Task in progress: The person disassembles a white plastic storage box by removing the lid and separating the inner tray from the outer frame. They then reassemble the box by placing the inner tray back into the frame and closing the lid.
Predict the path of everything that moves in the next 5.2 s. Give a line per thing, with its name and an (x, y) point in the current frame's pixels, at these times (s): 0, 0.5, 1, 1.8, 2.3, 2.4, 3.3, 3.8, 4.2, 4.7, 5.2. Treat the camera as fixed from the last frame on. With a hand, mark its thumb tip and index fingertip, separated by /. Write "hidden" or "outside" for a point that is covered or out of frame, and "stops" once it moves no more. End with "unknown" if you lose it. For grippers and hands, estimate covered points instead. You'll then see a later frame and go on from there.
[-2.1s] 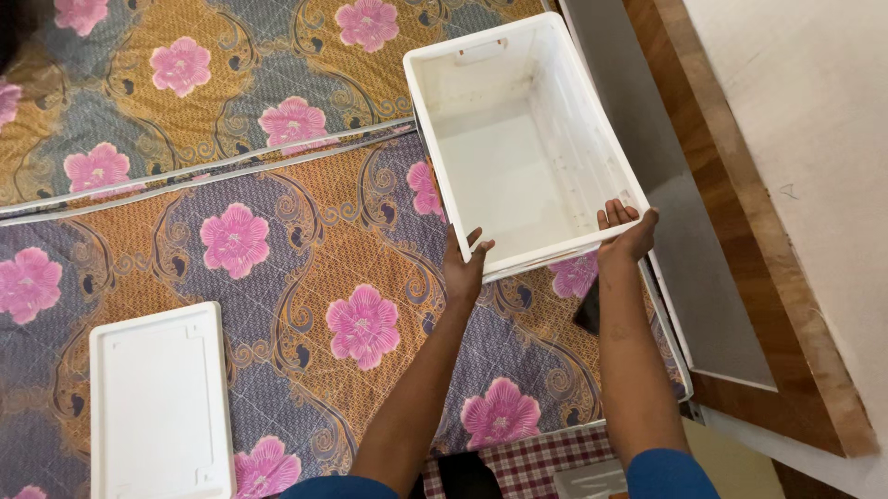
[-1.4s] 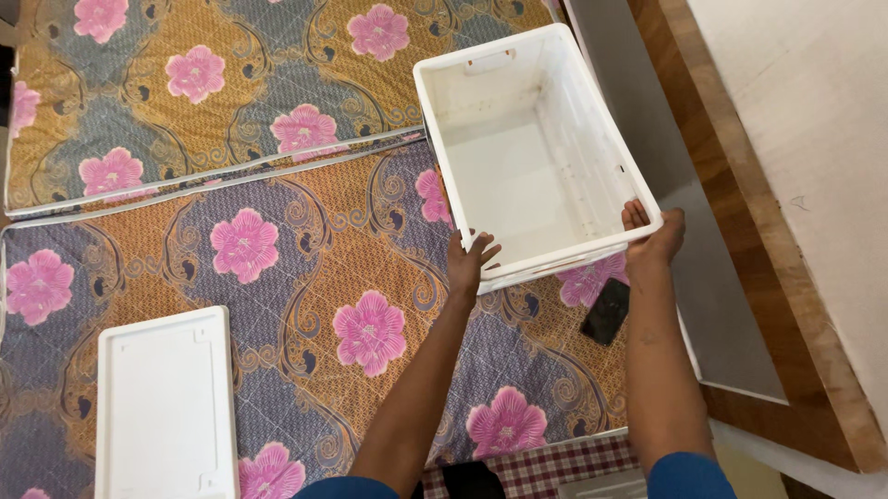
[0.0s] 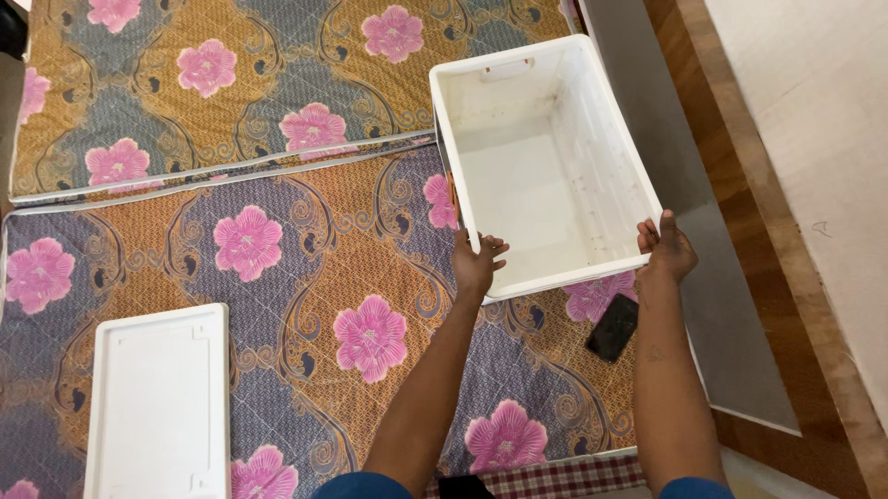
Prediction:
left hand: (487, 237)/(480, 236) (485, 235)/(479, 235) (488, 236)/(480, 235) (488, 233)/(478, 234) (489, 232)/(479, 233) (489, 231)/(480, 233) (481, 199)/(470, 187) (479, 190)/(460, 174) (472, 171)/(453, 154) (468, 196)/(445, 154) (467, 193)/(445, 151)
right hand: (666, 211)/(655, 221) (659, 212)/(653, 219) (642, 203)/(645, 229) (642, 202)/(648, 232) (646, 202)/(656, 235) (645, 200)/(655, 233) (633, 180)/(643, 185) stops

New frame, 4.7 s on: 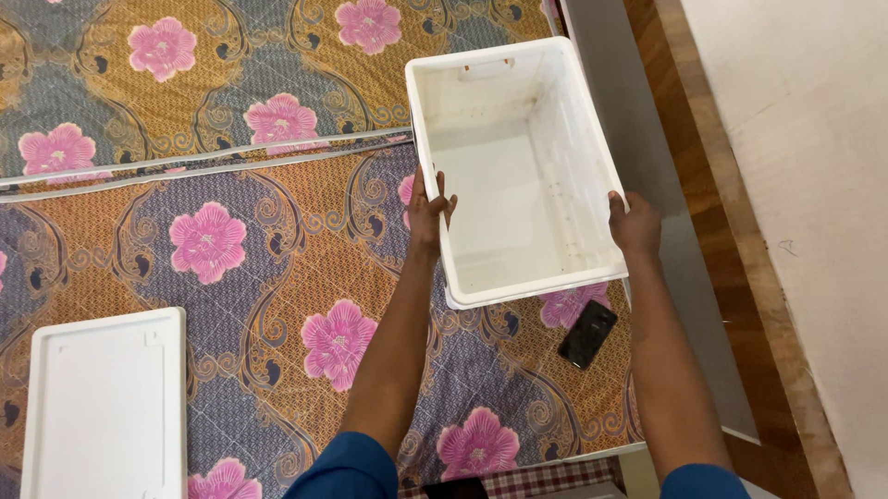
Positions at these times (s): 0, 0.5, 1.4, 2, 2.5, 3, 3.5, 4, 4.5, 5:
white collapsible storage box: (508, 180) (508, 183) (510, 179) (509, 180) (510, 185) (508, 183) (506, 185) (501, 191) (508, 210) (508, 210)
left hand: (444, 210)/(422, 163) (443, 206)/(421, 160) (448, 204)/(425, 163) (447, 202)/(423, 161) (447, 208)/(424, 167) (451, 206)/(427, 164) (452, 205)/(429, 164) (456, 204)/(434, 162) (459, 210)/(436, 167) (425, 219)/(406, 180)
right hand: (611, 195)/(621, 199) (609, 197)/(621, 201) (614, 196)/(624, 201) (614, 196)/(623, 205) (605, 174)/(618, 215) (610, 173)/(624, 200) (613, 175)/(627, 204) (614, 183)/(630, 210) (622, 190)/(642, 201) (612, 213)/(617, 214)

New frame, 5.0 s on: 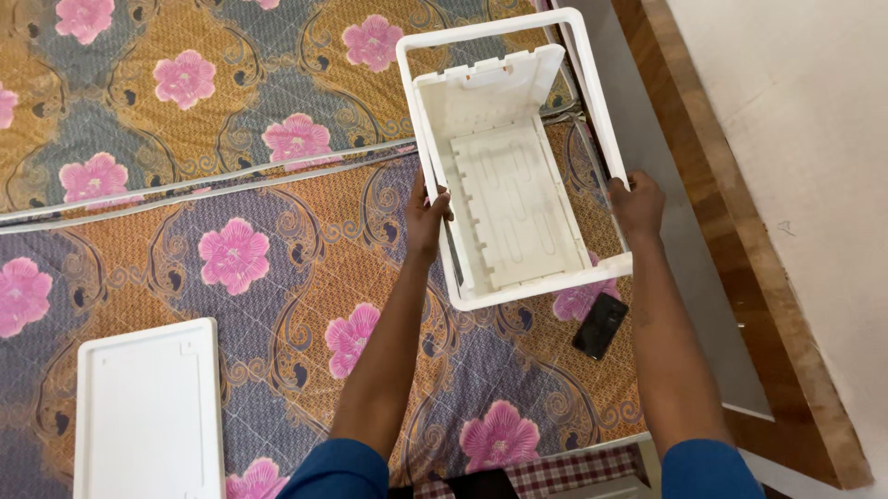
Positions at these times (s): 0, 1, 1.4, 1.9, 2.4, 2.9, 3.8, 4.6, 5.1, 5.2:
white rectangular plastic rim frame: (516, 158) (387, 283) (349, 338) (300, 370) (199, 420) (129, 432) (132, 439) (124, 440) (118, 451) (118, 451)
left hand: (446, 198)/(426, 164) (270, 388)/(253, 343) (226, 464)/(210, 425) outside outside outside outside outside outside outside
right hand: (616, 180)/(621, 182) (472, 357)/(489, 353) (428, 423)/(440, 417) (369, 449)/(377, 448) outside/(265, 478) outside/(194, 482) outside/(185, 491) outside/(198, 489) outside outside

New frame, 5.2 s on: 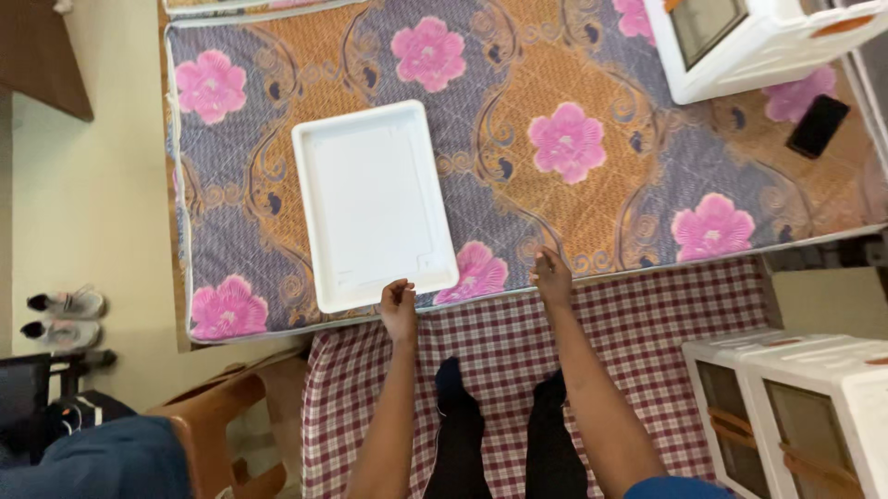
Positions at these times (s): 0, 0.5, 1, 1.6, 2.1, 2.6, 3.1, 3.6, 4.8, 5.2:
white collapsible storage box: (756, 42) (756, 42) (756, 42) (756, 42) (756, 42) (756, 42) outside outside (708, 31) (664, 50)
left hand: (407, 287)/(405, 279) (532, 254)/(530, 245) (673, 237)/(672, 227) (726, 174)/(723, 171) (803, 109)/(799, 114) (814, 86)/(809, 91) (824, 60)/(827, 60) (813, 83)/(806, 86) (667, 92)/(637, 76) (617, 70)/(599, 49)
right hand: (537, 256)/(537, 248) (681, 252)/(673, 242) (866, 236)/(851, 220) outside outside outside outside outside (676, 113)/(673, 97) (738, 88)/(739, 68)

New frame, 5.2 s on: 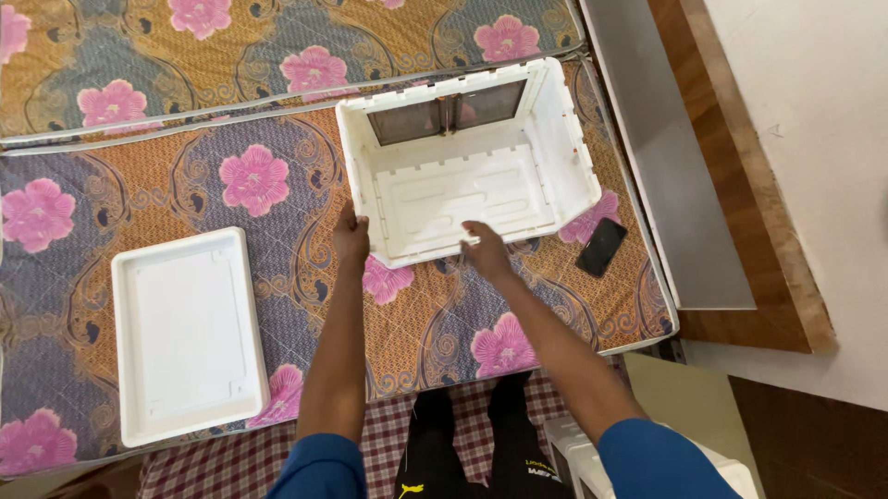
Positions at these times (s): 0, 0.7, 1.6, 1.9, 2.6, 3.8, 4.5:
left hand: (367, 219)/(351, 199) (364, 225)/(349, 203) (358, 199)/(350, 171) stops
right hand: (462, 243)/(466, 222) (603, 191)/(601, 172) (507, 115)/(509, 89) (486, 105)/(482, 68) (478, 152)/(488, 116) (505, 207)/(503, 207) (574, 156)/(581, 141)

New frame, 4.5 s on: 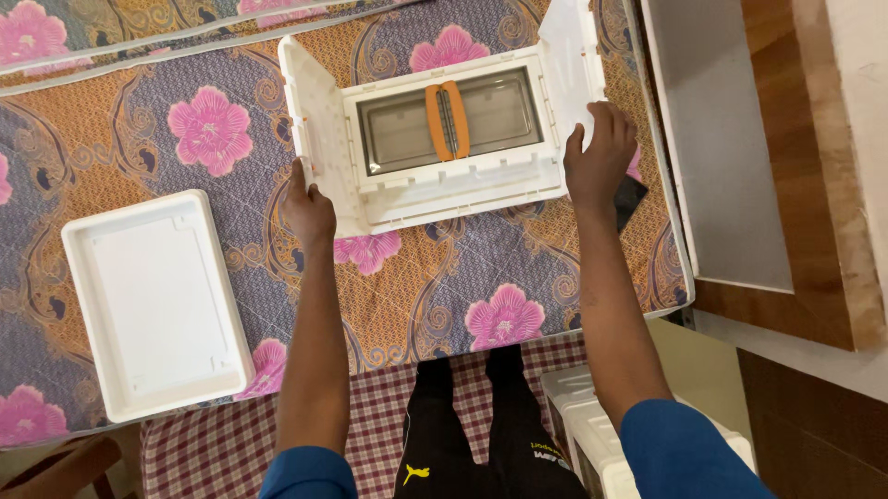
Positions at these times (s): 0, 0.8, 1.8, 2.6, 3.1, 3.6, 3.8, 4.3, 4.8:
white collapsible storage box: (452, 132) (444, 138) (436, 141) (440, 141) (435, 143) (442, 151) (438, 150) (440, 150) (445, 144)
left hand: (313, 188)/(296, 159) (312, 189)/(296, 160) (313, 191)/(297, 163) (319, 192)/(303, 163) (319, 190)/(299, 162) (338, 234)/(334, 218) (338, 258)/(332, 239) (355, 265)/(351, 248) (382, 254)/(374, 239)
right hand: (580, 130)/(591, 110) (545, 154)/(560, 134) (487, 190)/(502, 161) (480, 213)/(488, 183) (451, 222)/(465, 188) (367, 221)/(377, 195) (356, 233)/(362, 202) (375, 229)/(382, 207) (417, 219)/(422, 205)

